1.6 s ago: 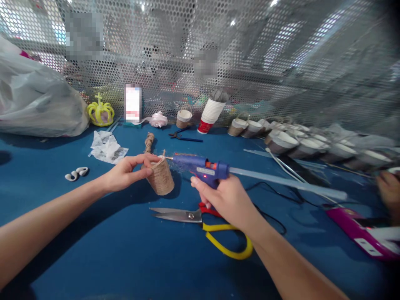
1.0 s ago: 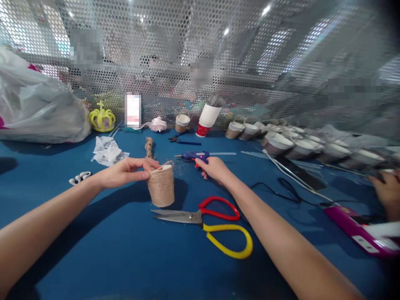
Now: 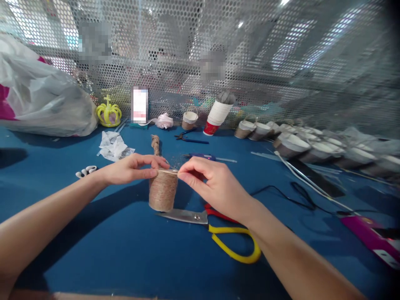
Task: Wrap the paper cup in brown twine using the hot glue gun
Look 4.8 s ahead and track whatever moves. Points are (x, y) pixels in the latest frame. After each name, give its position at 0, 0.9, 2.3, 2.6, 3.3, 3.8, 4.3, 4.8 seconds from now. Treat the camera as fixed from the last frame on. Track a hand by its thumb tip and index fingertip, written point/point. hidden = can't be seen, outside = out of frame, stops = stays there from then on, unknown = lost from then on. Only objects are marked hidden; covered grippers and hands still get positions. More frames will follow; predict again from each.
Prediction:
twine-wrapped paper cup: (163, 190) (161, 191) (166, 185) (167, 184) (167, 188) (168, 202) (170, 207) (164, 184)
bundle of brown twine: (156, 145) (156, 145) (156, 145) (156, 145) (170, 149) (171, 153) (167, 154) (164, 147)
left hand: (159, 172)/(155, 179) (157, 174)/(155, 179) (162, 173)/(159, 174) (161, 174)/(160, 175) (157, 174)/(157, 175) (154, 180)/(154, 180) (159, 185)/(158, 184) (156, 171)/(153, 171)
right hand: (181, 172)/(181, 179) (180, 175)/(180, 176) (179, 180)/(173, 171) (181, 178)/(179, 172) (189, 164)/(184, 164) (187, 157)/(177, 154) (154, 135)/(147, 133) (206, 168)/(205, 168)

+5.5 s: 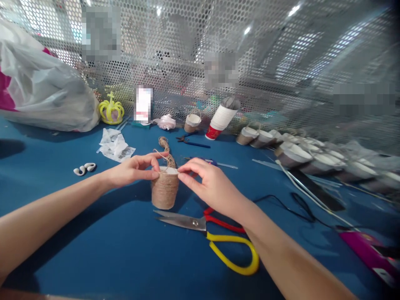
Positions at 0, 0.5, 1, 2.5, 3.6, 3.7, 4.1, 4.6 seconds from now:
twine-wrapped paper cup: (165, 188) (162, 182) (162, 178) (147, 166) (160, 184) (160, 185) (161, 187) (162, 189)
red and yellow scissors: (204, 225) (204, 225) (215, 238) (209, 197) (199, 194) (199, 192) (201, 188) (201, 189)
left hand: (162, 175)/(157, 176) (163, 169)/(158, 172) (163, 177)/(158, 175) (153, 149)/(159, 143) (164, 162)/(172, 168) (165, 162)/(173, 169) (167, 164)/(174, 170) (167, 166)/(173, 171)
right hand: (181, 176)/(178, 175) (224, 239)/(199, 212) (223, 254)/(208, 222) (200, 221)/(202, 191) (185, 214)/(194, 188) (185, 213)/(196, 186) (187, 211)/(199, 183) (185, 212)/(198, 184)

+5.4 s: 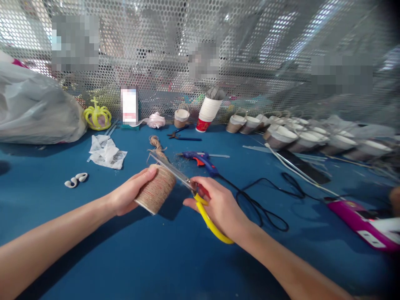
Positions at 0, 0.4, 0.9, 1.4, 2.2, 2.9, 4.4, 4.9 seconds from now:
twine-wrapped paper cup: (155, 190) (151, 180) (153, 189) (155, 195) (163, 190) (150, 153) stops
red and yellow scissors: (193, 188) (189, 193) (187, 196) stops
bundle of brown twine: (157, 148) (157, 148) (157, 148) (157, 148) (155, 134) (140, 136) stops
white lace ribbon: (107, 152) (107, 152) (107, 152) (107, 152) (107, 152) (96, 148) (139, 99) (159, 104)
left hand: (158, 167)/(167, 172) (147, 171)/(153, 151) (155, 180)/(158, 158) (161, 196)/(169, 185) (163, 216)/(169, 177) (131, 162)/(129, 148) (91, 127)/(101, 127) (73, 109)/(76, 120)
right hand: (183, 199)/(190, 186) (195, 204)/(187, 185) (166, 178)/(171, 185) (167, 181)/(171, 190) (145, 133)/(146, 128) (146, 158)/(151, 134) unknown

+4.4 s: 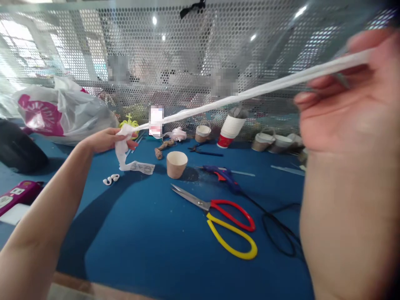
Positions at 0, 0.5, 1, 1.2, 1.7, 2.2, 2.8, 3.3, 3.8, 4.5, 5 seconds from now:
white lace ribbon: (169, 118) (186, 122) (169, 175) (163, 205) (174, 217) (169, 208) (167, 207) (170, 211) (168, 211) (153, 194) (158, 186)
left hand: (131, 138)/(136, 138) (121, 124)/(120, 132) unknown

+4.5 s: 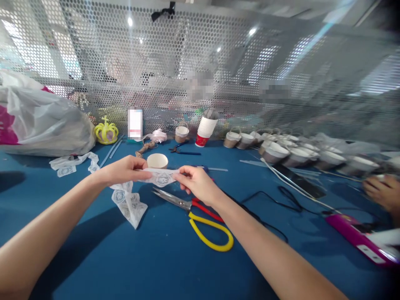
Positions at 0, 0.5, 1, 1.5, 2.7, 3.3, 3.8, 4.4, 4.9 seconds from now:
twine-wrapped paper cup: (157, 163) (157, 163) (157, 163) (157, 164) (165, 192) (170, 195) (174, 194) (171, 186) (170, 187)
white lace ribbon: (129, 202) (131, 198) (131, 198) (129, 199) (132, 198) (133, 204) (135, 200) (134, 207) (146, 199)
left hand: (153, 176)/(143, 178) (152, 174)/(141, 176) (146, 173)/(141, 173) (147, 168)/(142, 169) (152, 180)/(150, 183) (164, 182)/(159, 183) (162, 186)/(159, 184) (164, 189)/(163, 184) (163, 189)/(159, 191)
right hand: (173, 175)/(174, 180) (173, 167)/(176, 169) (170, 170)/(171, 175) (168, 168)/(162, 166) (175, 180)/(171, 180) (164, 179)/(166, 183) (178, 179)/(184, 183) (173, 181)/(180, 189) (185, 185)/(182, 180)

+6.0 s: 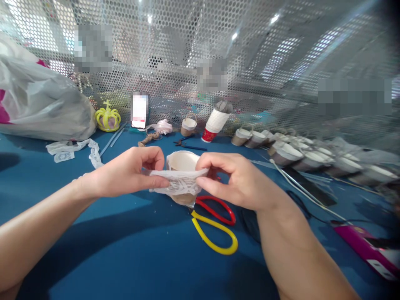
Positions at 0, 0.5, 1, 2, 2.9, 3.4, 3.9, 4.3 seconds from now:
twine-wrapped paper cup: (183, 179) (183, 183) (175, 186) (165, 173) (162, 166) (172, 149) hidden hidden
white lace ribbon: (164, 186) (158, 188) (156, 186) (141, 178) (130, 147) (122, 144) (161, 164) (158, 172)
left hand: (169, 183)/(156, 175) (171, 172)/(162, 171) (168, 173)/(165, 178) (162, 160)/(155, 165) (133, 120)/(129, 122) (125, 113)/(118, 116) (167, 157)/(163, 152) (170, 156)/(169, 151)
right hand: (198, 178)/(202, 182) (197, 181)/(203, 184) (186, 177)/(180, 169) (172, 169)/(172, 151) (168, 177)/(165, 155) (167, 161)/(178, 152) (176, 160)/(173, 141) (174, 165)/(170, 152)

